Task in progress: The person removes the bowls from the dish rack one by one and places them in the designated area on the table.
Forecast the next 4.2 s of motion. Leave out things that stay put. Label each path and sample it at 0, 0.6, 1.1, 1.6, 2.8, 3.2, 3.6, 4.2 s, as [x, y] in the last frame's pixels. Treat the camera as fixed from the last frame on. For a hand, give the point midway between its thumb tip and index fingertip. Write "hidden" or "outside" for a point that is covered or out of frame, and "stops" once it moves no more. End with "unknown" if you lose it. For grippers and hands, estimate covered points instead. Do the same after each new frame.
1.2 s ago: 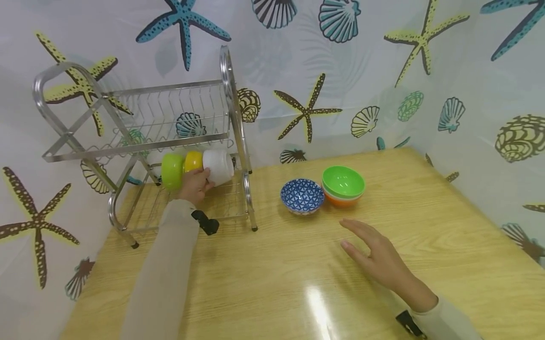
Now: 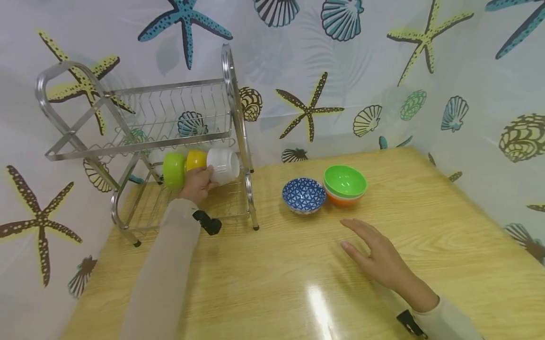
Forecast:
white bowl with dark rim: [223, 165] [223, 165] [221, 167] [212, 174] [215, 200] [219, 206] [234, 214] [260, 227]
left hand: [216, 167] [215, 166] [212, 167] [204, 173] [203, 206] [208, 217] [226, 231] [248, 246]
right hand: [341, 229] [340, 229] [338, 231] [340, 230] [337, 230] [336, 232] [334, 231] [323, 230]

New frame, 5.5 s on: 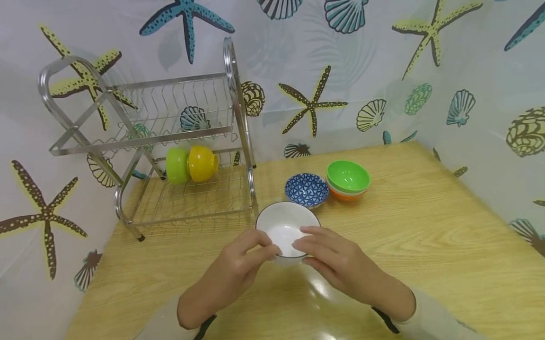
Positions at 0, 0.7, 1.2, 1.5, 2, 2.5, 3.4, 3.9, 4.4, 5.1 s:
white bowl with dark rim: [288, 230] [295, 231] [300, 223] [299, 218] [302, 214] [335, 201] [406, 171] [401, 174] [392, 179] [388, 177]
left hand: [276, 251] [281, 253] [290, 247] [289, 243] [294, 238] [254, 199] [218, 182] [204, 177] [195, 176] [203, 178]
right hand: [299, 250] [311, 254] [317, 245] [316, 241] [321, 238] [348, 224] [403, 186] [396, 183] [387, 183] [380, 183]

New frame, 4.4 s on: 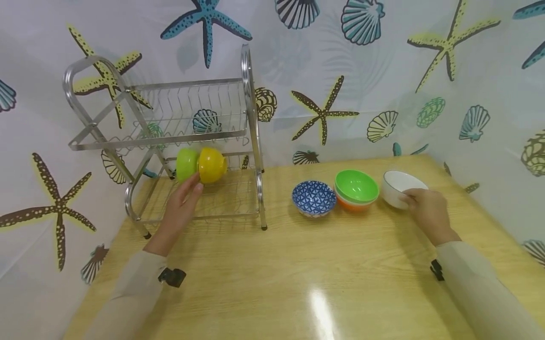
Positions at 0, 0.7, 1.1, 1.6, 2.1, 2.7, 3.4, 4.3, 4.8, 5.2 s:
left hand: [206, 177] [213, 180] [216, 180] [217, 181] [219, 184] [213, 176] [203, 164] stops
right hand: [397, 194] [390, 194] [387, 198] [386, 198] [387, 201] [376, 216] [364, 239] [362, 244] stops

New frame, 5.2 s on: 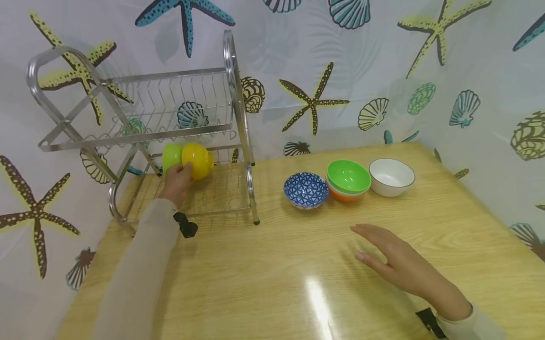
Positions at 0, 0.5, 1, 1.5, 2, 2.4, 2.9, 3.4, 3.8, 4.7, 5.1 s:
yellow bowl: [198, 161] [199, 160] [204, 160] [204, 164] [203, 172] [203, 181] [208, 191] [218, 202] [244, 217] [304, 235] [308, 233]
left hand: [193, 163] [193, 162] [198, 161] [199, 165] [197, 175] [197, 186] [202, 198] [214, 215] [241, 234] [296, 252] [300, 252]
right hand: [353, 238] [352, 233] [352, 234] [354, 235] [349, 234] [350, 231] [348, 230] [342, 228] [335, 228] [322, 255] [323, 259]

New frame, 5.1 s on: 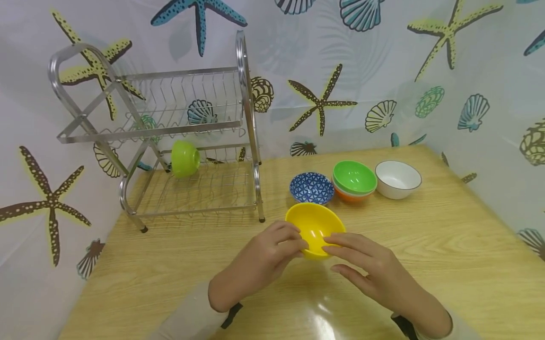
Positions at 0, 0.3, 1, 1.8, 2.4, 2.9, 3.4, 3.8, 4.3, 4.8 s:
yellow bowl: [315, 230] [317, 231] [320, 234] [319, 231] [360, 209] [419, 187] [448, 181] [454, 176] [447, 177] [443, 178]
left hand: [306, 249] [308, 251] [311, 256] [314, 254] [281, 214] [236, 186] [222, 179] [215, 178] [207, 171] [205, 167]
right hand: [328, 256] [329, 254] [334, 257] [334, 253] [371, 232] [420, 206] [446, 195] [448, 186] [441, 183] [432, 186]

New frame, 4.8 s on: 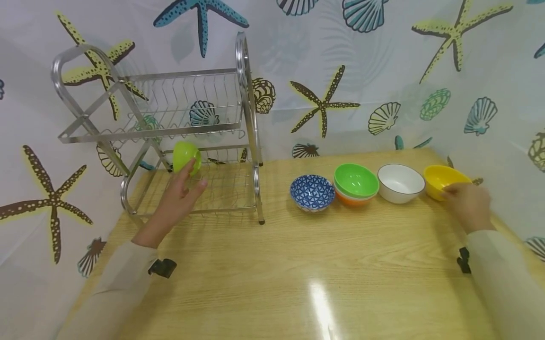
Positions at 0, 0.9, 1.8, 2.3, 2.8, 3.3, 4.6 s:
left hand: [205, 168] [190, 163] [179, 148] [177, 148] [174, 156] [183, 161] [186, 163]
right hand: [437, 190] [430, 187] [389, 195] [362, 212] [353, 232] [353, 233] [350, 236]

